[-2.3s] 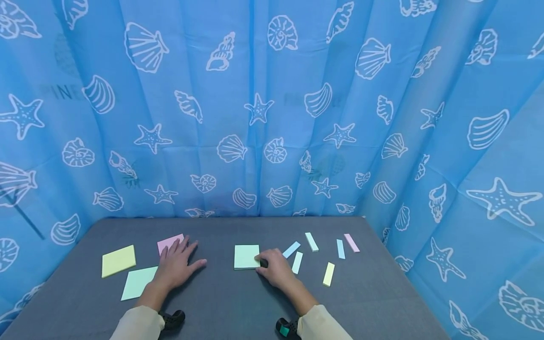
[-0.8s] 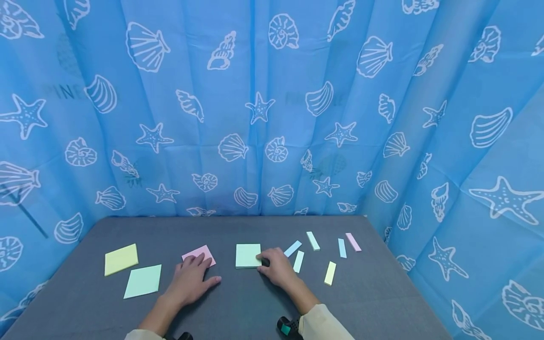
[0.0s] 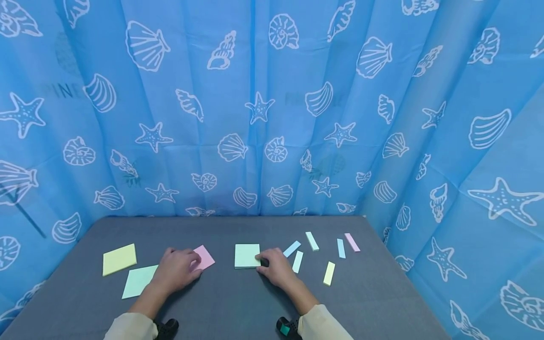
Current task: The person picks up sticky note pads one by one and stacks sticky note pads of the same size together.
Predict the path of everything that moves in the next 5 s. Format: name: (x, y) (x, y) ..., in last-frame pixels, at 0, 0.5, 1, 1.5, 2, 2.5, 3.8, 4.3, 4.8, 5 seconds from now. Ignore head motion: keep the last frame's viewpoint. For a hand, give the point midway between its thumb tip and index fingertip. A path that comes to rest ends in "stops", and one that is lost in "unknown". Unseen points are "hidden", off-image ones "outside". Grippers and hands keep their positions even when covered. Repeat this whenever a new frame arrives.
pink square sticky note pad: (199, 259) (199, 259) (198, 259) (198, 260) (197, 261) (197, 258) (218, 251) (234, 255) (238, 254) (240, 255)
left hand: (207, 267) (205, 262) (203, 260) (204, 263) (195, 263) (195, 260) (213, 248) (230, 250) (235, 250) (237, 250)

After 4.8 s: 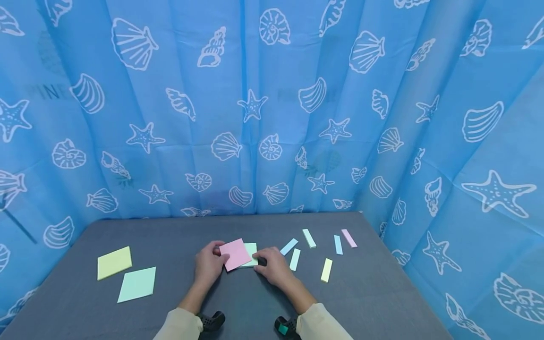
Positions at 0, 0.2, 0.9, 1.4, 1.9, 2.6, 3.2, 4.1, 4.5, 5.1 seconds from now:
green square sticky note pad: (137, 284) (137, 284) (137, 284) (137, 284) (137, 284) (137, 284) (137, 284) (138, 283) (137, 283) (158, 270)
left hand: (231, 249) (233, 249) (240, 254) (242, 261) (242, 260) (240, 261) (222, 265) (167, 290) (158, 293) (174, 279)

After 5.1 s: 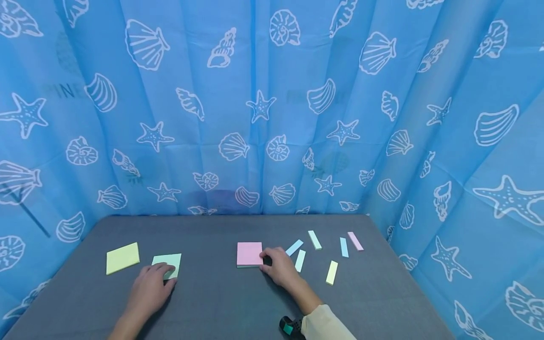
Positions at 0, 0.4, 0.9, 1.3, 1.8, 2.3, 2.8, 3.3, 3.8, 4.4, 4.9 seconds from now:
green square sticky note pad: (165, 267) (182, 257) (184, 256) (187, 256) (187, 257) (186, 258) (188, 260) (200, 256) stops
left hand: (180, 277) (196, 266) (201, 257) (199, 260) (196, 265) (194, 260) (198, 265) (205, 269) (206, 265) (205, 259) (205, 260)

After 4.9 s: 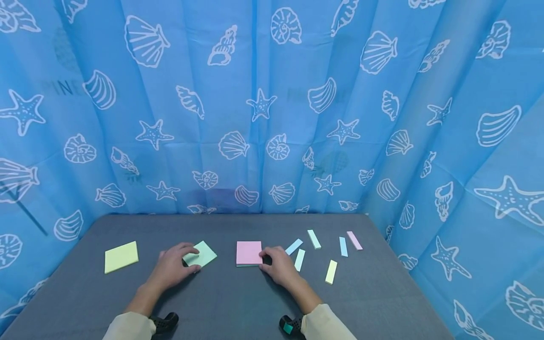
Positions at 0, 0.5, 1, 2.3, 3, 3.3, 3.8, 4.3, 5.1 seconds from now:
green square sticky note pad: (200, 256) (199, 256) (199, 255) (237, 250) (245, 252) stops
left hand: (205, 259) (195, 259) (193, 256) (231, 246) (249, 257) (249, 258) (248, 260) (247, 261) (230, 262)

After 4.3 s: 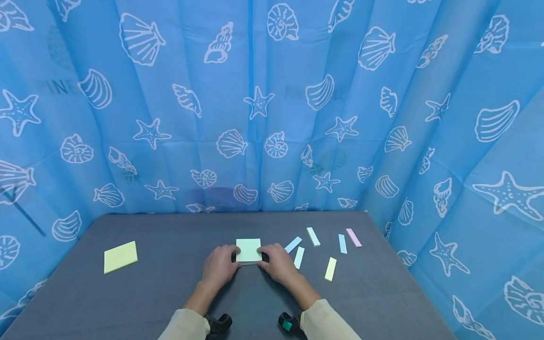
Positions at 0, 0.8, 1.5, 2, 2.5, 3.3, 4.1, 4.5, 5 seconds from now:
yellow square sticky note pad: (121, 257) (121, 257) (121, 257) (121, 257) (121, 257) (142, 258) (163, 258) (173, 256) (183, 254)
left hand: (246, 259) (229, 261) (188, 254) (162, 254) (144, 257) (163, 262) (186, 262) (190, 259) (199, 254)

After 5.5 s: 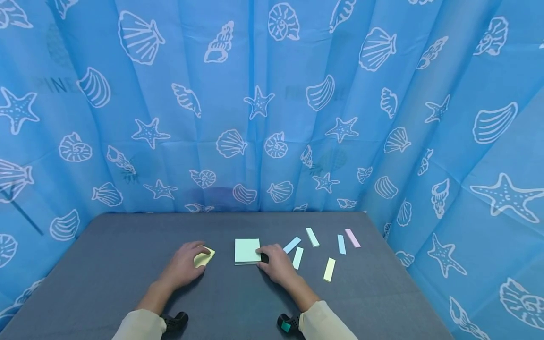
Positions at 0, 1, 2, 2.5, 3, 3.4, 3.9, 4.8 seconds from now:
yellow square sticky note pad: (198, 257) (198, 258) (206, 263) (213, 262) (209, 258) (202, 255) stops
left hand: (212, 260) (209, 262) (211, 269) (221, 269) (216, 264) (210, 259) (207, 255) (202, 256)

